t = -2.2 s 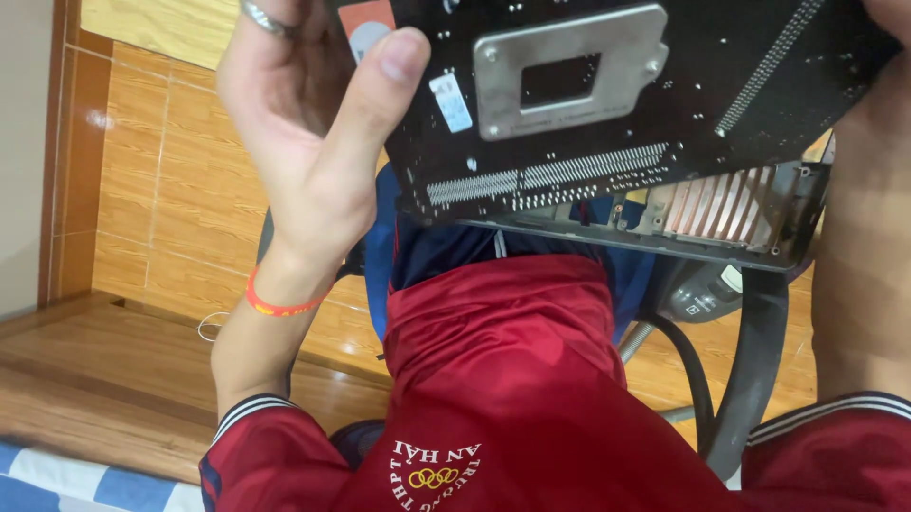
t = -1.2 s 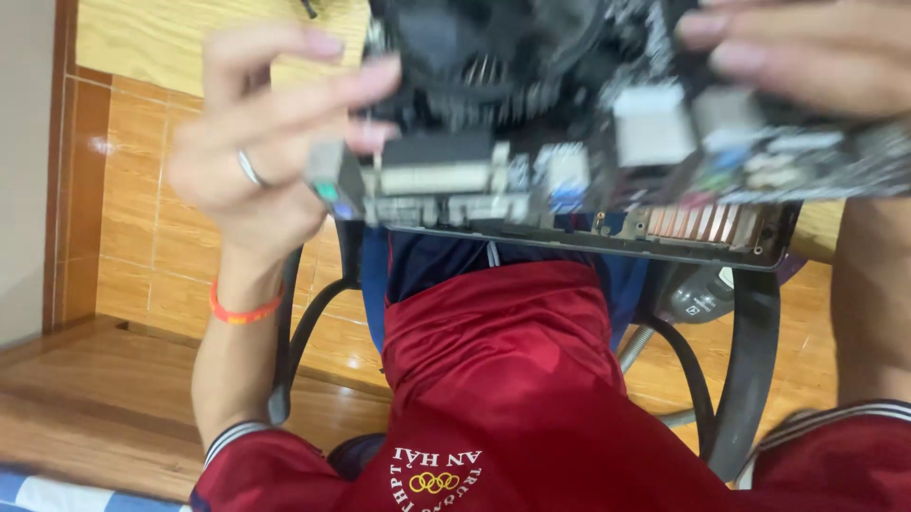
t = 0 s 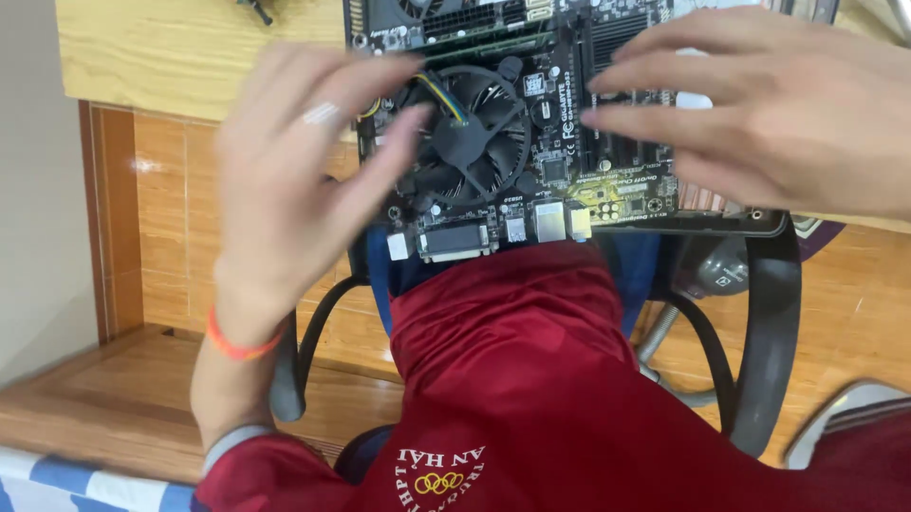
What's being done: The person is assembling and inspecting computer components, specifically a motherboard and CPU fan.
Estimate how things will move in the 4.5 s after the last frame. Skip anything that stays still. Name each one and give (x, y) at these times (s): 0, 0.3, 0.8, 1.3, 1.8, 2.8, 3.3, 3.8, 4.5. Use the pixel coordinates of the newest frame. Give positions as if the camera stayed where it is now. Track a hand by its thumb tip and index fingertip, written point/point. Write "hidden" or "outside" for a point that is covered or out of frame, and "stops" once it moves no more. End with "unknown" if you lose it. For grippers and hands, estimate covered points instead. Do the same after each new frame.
black CPU fan with heatsink: (458, 138) (458, 138) (458, 138) (458, 138) (458, 138) (476, 145) (469, 147) (472, 137) (473, 145)
left hand: (398, 109)/(397, 76) (535, 91)/(489, 70) (539, 75)/(505, 51) (536, 43)/(497, 55) (499, 181)/(500, 90) (466, 166)/(482, 101) (457, 163)/(480, 94) (452, 156)/(484, 94) (485, 180)/(494, 88)
right hand: (684, 159)/(596, 109) (605, 149)/(555, 115) (597, 149)/(552, 115) (609, 126)/(554, 76) (583, 123)/(535, 64) (526, 104)/(530, 84) (528, 97)/(510, 95) (525, 95)/(506, 63) (541, 110)/(522, 80)

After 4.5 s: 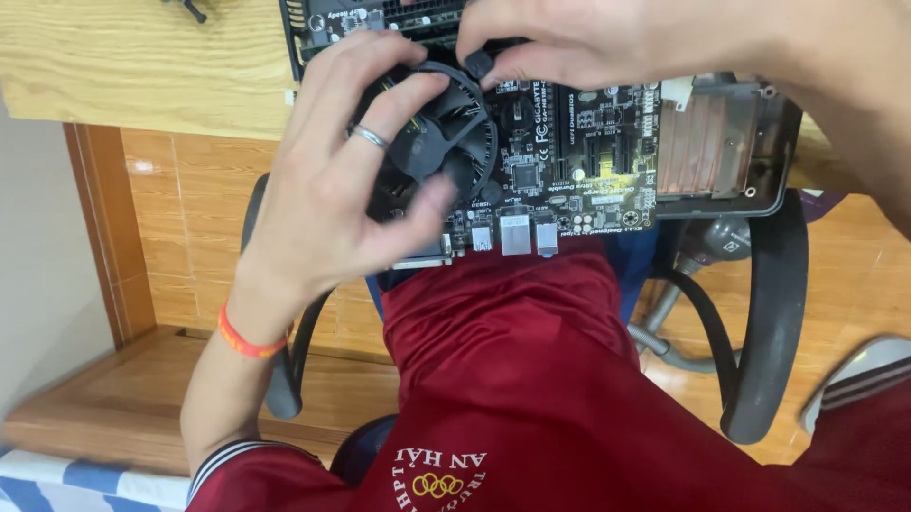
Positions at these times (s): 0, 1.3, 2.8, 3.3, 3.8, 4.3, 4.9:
black motherboard: (498, 121) (477, 103) (488, 125) stops
black CPU fan with heatsink: (423, 142) (384, 150) (384, 150) (401, 155) (291, 274) (298, 359) (293, 355)
left hand: (442, 178)/(437, 77) (410, 216)/(309, 38) (361, 155)/(334, 87) (467, 206)/(445, 48) (442, 257)/(354, 107) (419, 277)/(358, 288) (418, 286)/(353, 383)
right hand: (506, 90)/(483, 56) (498, 207)/(523, 168) (513, 201)/(527, 169) (508, 213)/(528, 175) (623, 170)/(606, 124) (548, 353)/(509, 303) (567, 399)/(498, 357)

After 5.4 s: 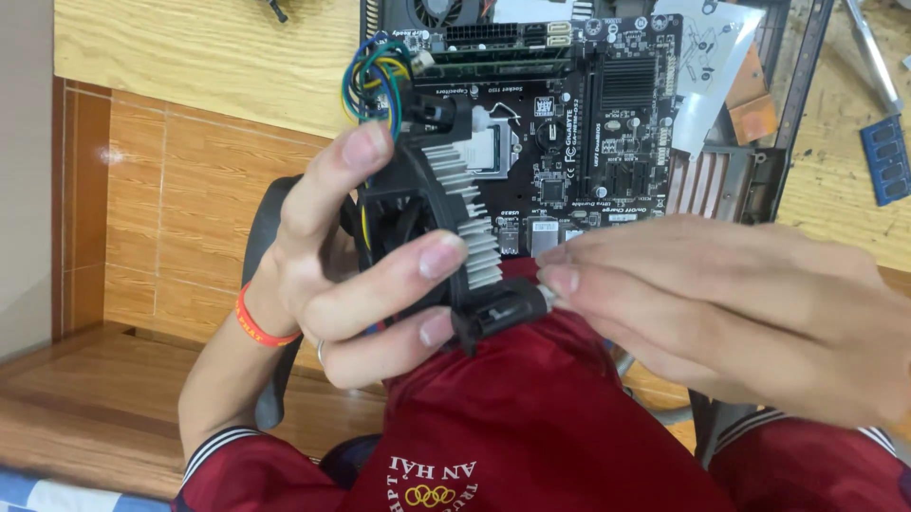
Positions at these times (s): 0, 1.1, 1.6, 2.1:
black CPU fan with heatsink: (424, 235) (443, 102) (455, 149) (468, 133)
left hand: (445, 230)/(418, 303) (445, 129)/(498, 88) (471, 218)/(515, 94) (461, 216)/(517, 63)
right hand: (574, 308)/(560, 273) (538, 115)/(535, 38) (533, 130)/(527, 62) (521, 87)/(509, 59)

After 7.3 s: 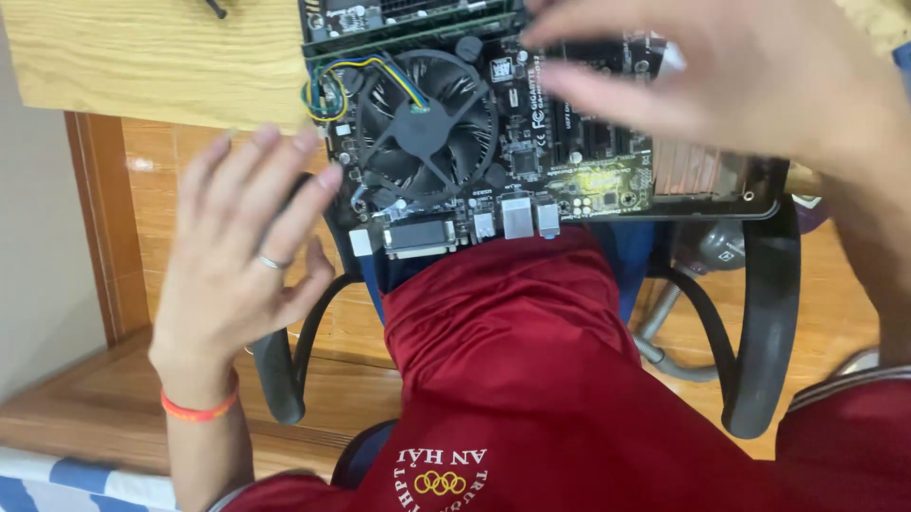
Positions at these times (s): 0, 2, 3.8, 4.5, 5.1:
black motherboard: (487, 107) outside outside (489, 122) (457, 127)
black CPU fan with heatsink: (423, 127) hidden hidden (443, 87) (414, 62)
left hand: (324, 237)/(332, 171) (350, 8)/outside unknown
right hand: (559, 97)/(556, 41) (833, 34)/outside (799, 117)/(799, 40) (638, 230)/(516, 122) (462, 170)/(379, 150)

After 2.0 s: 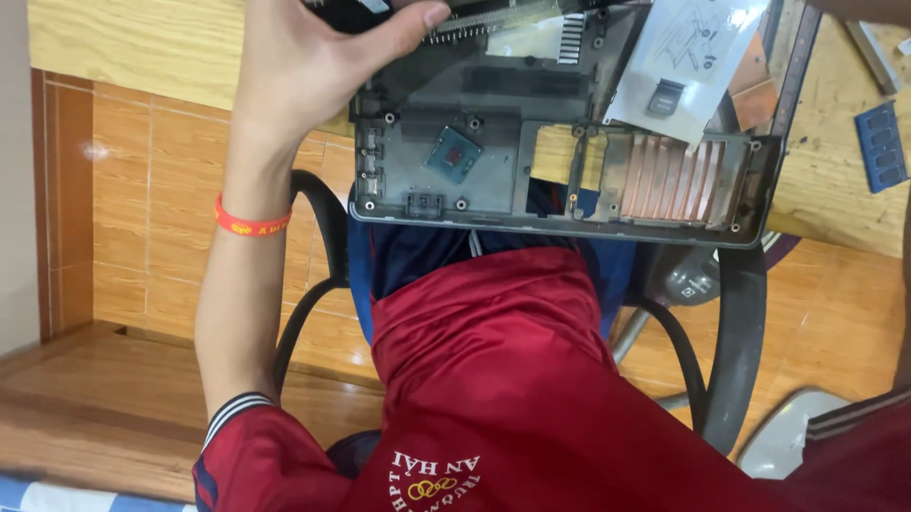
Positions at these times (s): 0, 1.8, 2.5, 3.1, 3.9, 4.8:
black motherboard: (477, 11) (458, 20) (541, 126) (514, 127) (520, 132) (530, 132)
black CPU fan with heatsink: hidden hidden (494, 95) (474, 70) (521, 101) (534, 93)
right hand: (779, 108)/(788, 65) (750, 174)/(752, 110) (659, 229)/(564, 128) (517, 162)/(445, 137) (552, 198)/(475, 201) (571, 194)/(469, 189)

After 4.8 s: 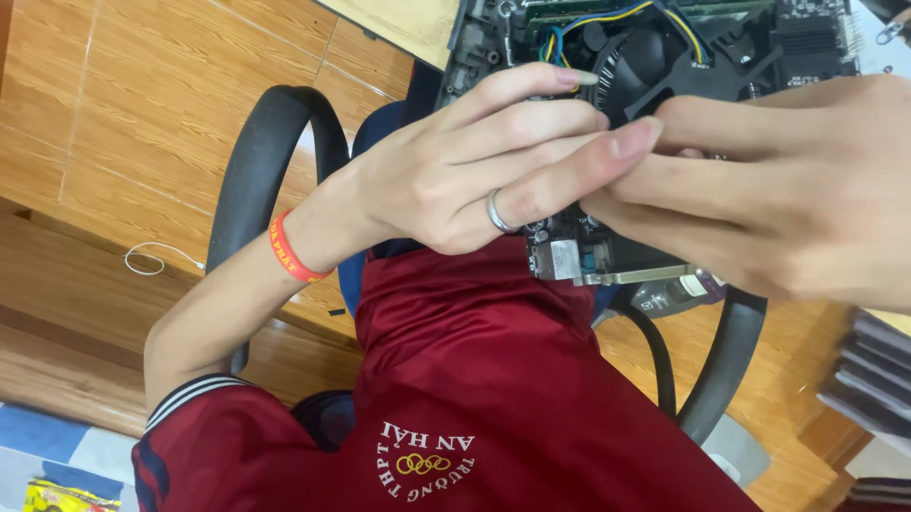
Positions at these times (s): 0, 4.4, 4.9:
black motherboard: (690, 128) (729, 149) (726, 137)
black CPU fan with heatsink: (695, 82) (753, 66) (763, 68)
left hand: (563, 159)/(622, 134) (585, 119)/(607, 130) (606, 113)/(681, 109)

